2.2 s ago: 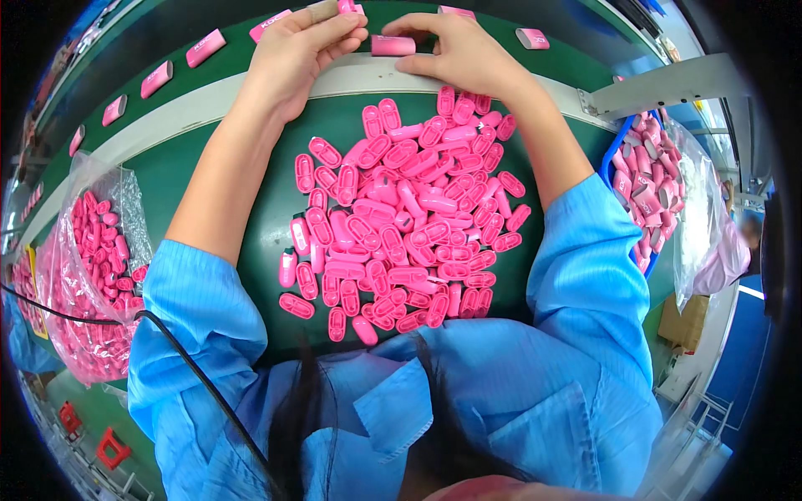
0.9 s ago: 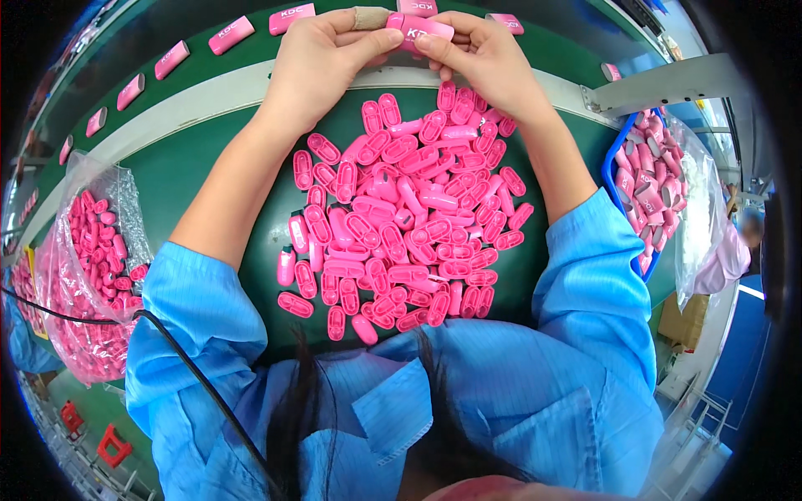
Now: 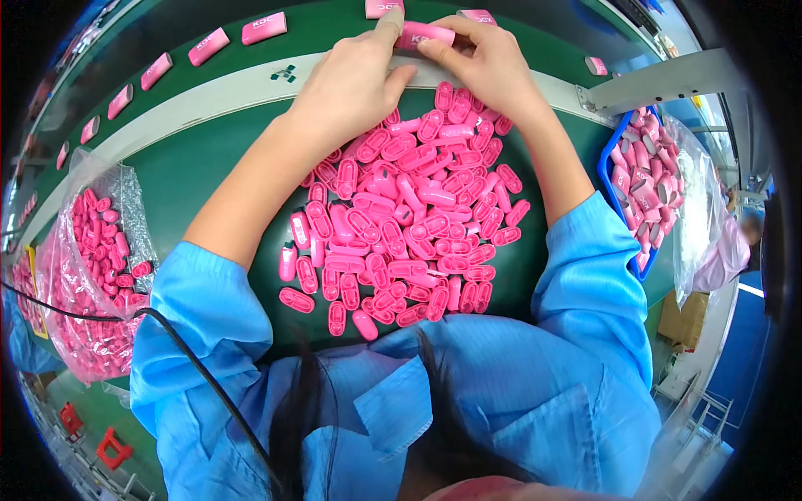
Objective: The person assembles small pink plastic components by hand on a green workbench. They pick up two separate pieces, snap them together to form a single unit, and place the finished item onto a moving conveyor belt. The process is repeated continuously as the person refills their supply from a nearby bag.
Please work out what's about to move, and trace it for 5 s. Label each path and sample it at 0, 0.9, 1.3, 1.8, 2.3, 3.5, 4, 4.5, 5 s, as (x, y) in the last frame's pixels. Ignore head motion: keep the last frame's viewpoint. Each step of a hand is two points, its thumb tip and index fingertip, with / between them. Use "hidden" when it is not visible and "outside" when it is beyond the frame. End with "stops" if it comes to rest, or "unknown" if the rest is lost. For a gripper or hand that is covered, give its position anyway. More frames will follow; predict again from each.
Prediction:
pink KDC shell: (427, 36) (207, 57) stops
pink KDC shell: (383, 8) (419, 2) (491, 48) (431, 33) (431, 40) hidden (324, 19) stops
pink KDC shell: (476, 18) (476, 18) (476, 18) (476, 18) (476, 18) (362, 10) (446, 42) (439, 43) (439, 48)
pink oval cap: hidden hidden (442, 99) (390, 23) (395, 32) hidden hidden hidden hidden
pink oval cap: hidden hidden hidden hidden hidden (390, 80) (397, 38) (403, 36) (404, 40)
left hand: (407, 55)/(403, 26) (399, 63)/(400, 53) (439, 103)/(428, 81) (384, 38)/(392, 17) (392, 46)/(397, 29) (400, 82)/(397, 62) (390, 45)/(385, 19) (402, 48)/(401, 36) (402, 53)/(402, 38)
right hand: (421, 48)/(429, 32) (420, 12)/outside (486, 54)/(490, 33) (432, 42)/(426, 26) (427, 47)/(424, 31) (372, 12)/outside (444, 48)/(434, 36) (445, 49)/(434, 34) (437, 53)/(429, 36)

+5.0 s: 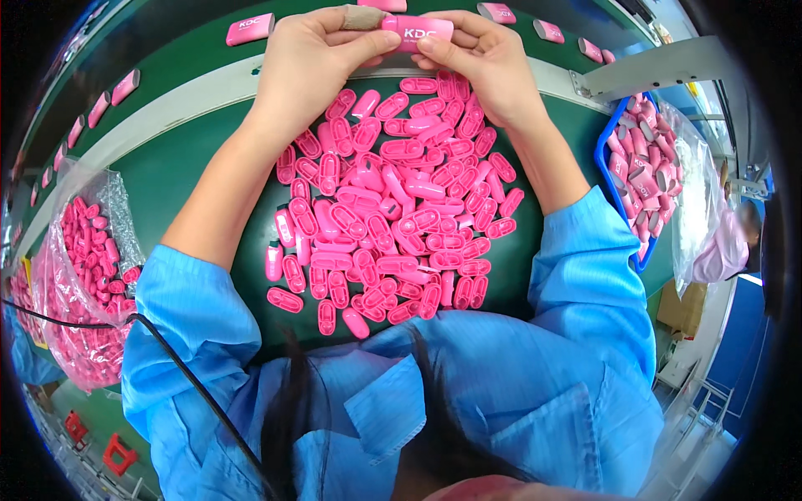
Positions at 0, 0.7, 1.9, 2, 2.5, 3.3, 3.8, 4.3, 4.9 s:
pink KDC shell: (425, 34) (411, 7) hidden hidden (316, 4) stops
pink KDC shell: hidden hidden (438, 31) (437, 31) (423, 11) (352, 1) stops
pink KDC shell: hidden hidden hidden hidden (498, 8) (439, 21) (427, 31) (428, 28) (412, 4)
pink KDC shell: hidden hidden hidden hidden (548, 27) (548, 27) (548, 27) (548, 27) (502, 19)
pink oval cap: (390, 28) (385, 9) hidden hidden hidden hidden hidden hidden hidden
left hand: (387, 41)/(387, 26) (398, 41)/(384, 8) (397, 33)/(396, 24) (399, 37)/(398, 29) (407, 53)/(389, 7) (399, 36)/(396, 13) (394, 31)/(397, 17) (409, 45)/(417, 13) (403, 96)/(390, 92)
right hand: (424, 40)/(416, 23) (414, 11)/(412, 9) (435, 37)/(427, 29) (436, 36)/(427, 27) (427, 22)/(429, 7) (439, 24)/(436, 23) (430, 31)/(421, 21) (435, 35)/(431, 18) outside

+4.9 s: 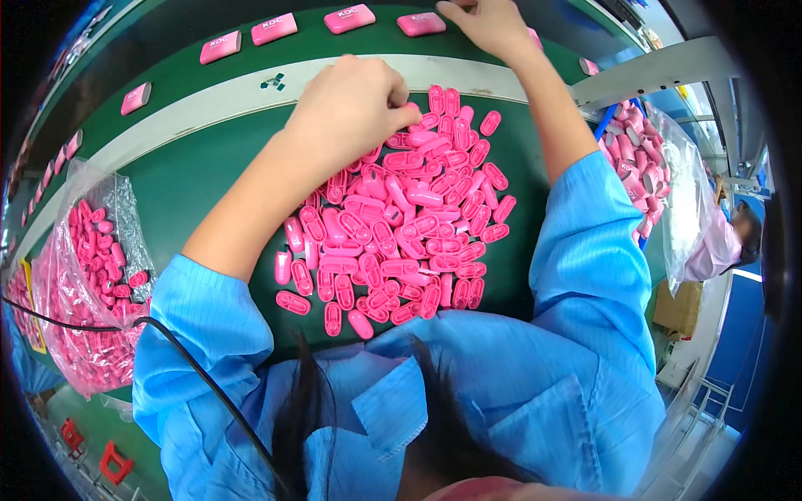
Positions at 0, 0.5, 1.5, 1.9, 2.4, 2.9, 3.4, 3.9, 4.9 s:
pink KDC shell: (498, 38) (461, 36) (440, 56) (438, 56) (295, 29) stops
pink KDC shell: hidden hidden (499, 31) (499, 31) (476, 21) (469, 36) (437, 50) (428, 50) hidden
pink oval cap: (411, 113) (408, 70) (403, 45) (404, 49) hidden hidden hidden hidden hidden
pink oval cap: hidden hidden hidden hidden (409, 94) (394, 80) (393, 46) (393, 35) hidden
left hand: (403, 110)/(391, 106) (412, 80)/(405, 80) (404, 56)/(397, 42) (415, 79)/(401, 46) (415, 100)/(397, 84) (378, 91)/(404, 67) (397, 49)/(401, 27) (391, 41)/(398, 37) (373, 43)/(366, 8)
right hand: (442, 7)/outside (460, 34)/(454, 15) (436, 61)/(432, 40) (433, 57)/(431, 36) (472, 18)/(485, 12) (458, 38)/(455, 31) (439, 55)/(433, 42) (429, 55)/(424, 42) (430, 31)/(428, 20)

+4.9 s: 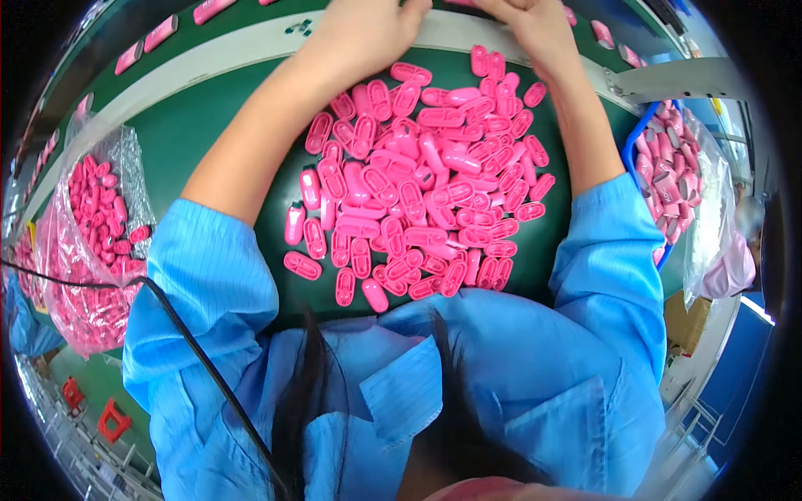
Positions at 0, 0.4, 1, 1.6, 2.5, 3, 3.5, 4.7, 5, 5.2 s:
pink KDC shell: hidden hidden outside outside (448, 7) outside outside stops
pink KDC shell: hidden hidden (550, 8) outside (498, 2) (473, 9) outside outside stops
pink KDC shell: hidden hidden (606, 22) (606, 22) (606, 22) (606, 22) (606, 22) outside (515, 3) (512, 1)
pink oval cap: hidden hidden hidden (443, 9) outside outside outside hidden hidden hidden
pink oval cap: hidden hidden hidden hidden hidden hidden hidden (459, 46) (448, 13) outside
pile of pink oval caps: (417, 185) (410, 192) (468, 137) (464, 155) stops
left hand: outside (348, 55)/(344, 45) (413, 37)/(412, 31) (446, 17)/outside outside outside outside (468, 53)/(458, 36) (453, 9)/outside outside
right hand: outside (437, 73)/(429, 35) (339, 231)/(314, 211) (538, 11)/(532, 3) outside (452, 1)/outside outside (500, 1)/outside (482, 16)/outside (483, 5)/outside

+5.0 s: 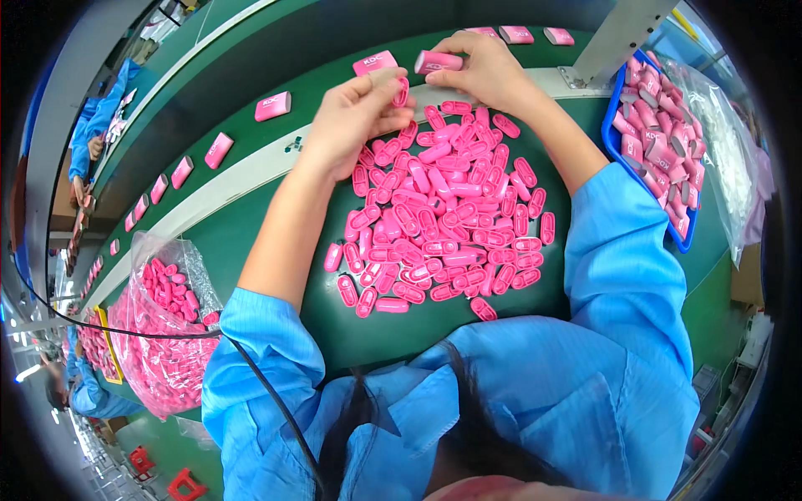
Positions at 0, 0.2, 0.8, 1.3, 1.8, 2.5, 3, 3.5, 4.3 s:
pink KDC shell: (439, 61) (424, 69) (420, 77) (405, 71) (337, 74) stops
pink KDC shell: (481, 33) (481, 33) (481, 33) (481, 33) (455, 43) (413, 63) (406, 72) (408, 70) (316, 88)
pink oval cap: (400, 91) (374, 74) (392, 77) (386, 75) hidden hidden hidden hidden hidden
pink oval cap: hidden hidden hidden hidden (410, 109) (382, 64) (378, 65) (383, 68) hidden
left hand: (400, 89)/(403, 74) (380, 79)/(380, 62) (396, 85)/(394, 71) (407, 104)/(381, 67) (413, 113)/(401, 99) (386, 74)/(385, 68) (384, 73)/(389, 66) (389, 76)/(391, 64) (356, 118)/(339, 111)
right hand: (433, 78)/(435, 57) (423, 72)/(421, 62) (415, 83)/(406, 77) (407, 79)/(403, 69) (426, 47)/(415, 24) (414, 61)/(406, 60) (411, 75)/(405, 62) (419, 72)/(413, 50) (385, 48)/(383, 33)

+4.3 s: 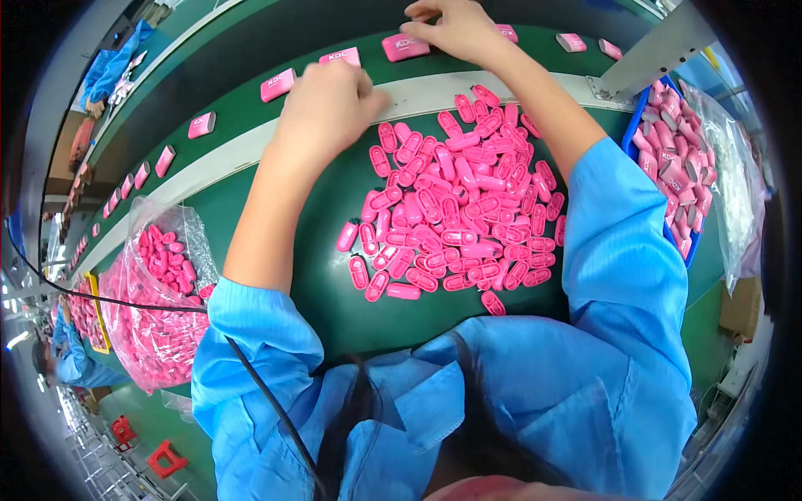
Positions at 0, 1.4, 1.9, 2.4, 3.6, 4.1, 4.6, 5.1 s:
pink KDC shell: hidden (422, 69) (401, 59) (347, 61) stops
pink KDC shell: (505, 33) hidden hidden (431, 32) (428, 69) (409, 41) (409, 41) (390, 40)
pink KDC shell: (570, 43) (570, 43) (570, 43) (570, 43) (570, 43) (520, 35) (469, 34) (556, 87)
pink oval cap: hidden hidden hidden hidden (405, 66) (395, 61) (385, 56) (373, 50)
pink oval cap: hidden hidden hidden hidden hidden hidden (415, 99) (419, 119)
left hand: (379, 97)/(361, 88) (404, 80)/(397, 69) (390, 86)/(377, 67) (440, 121)/(427, 105) (414, 84)/(397, 57) (428, 104)/(434, 79) (416, 107)/(425, 89) (381, 57)/(358, 58)
right hand: (413, 30)/(413, 16) (429, 68)/(418, 50) (407, 55)/(409, 49) (443, 38)/(429, 26) (431, 78)/(428, 56) (443, 25)/(443, 7) (467, 44)/(465, 34) (575, 96)/(551, 72)

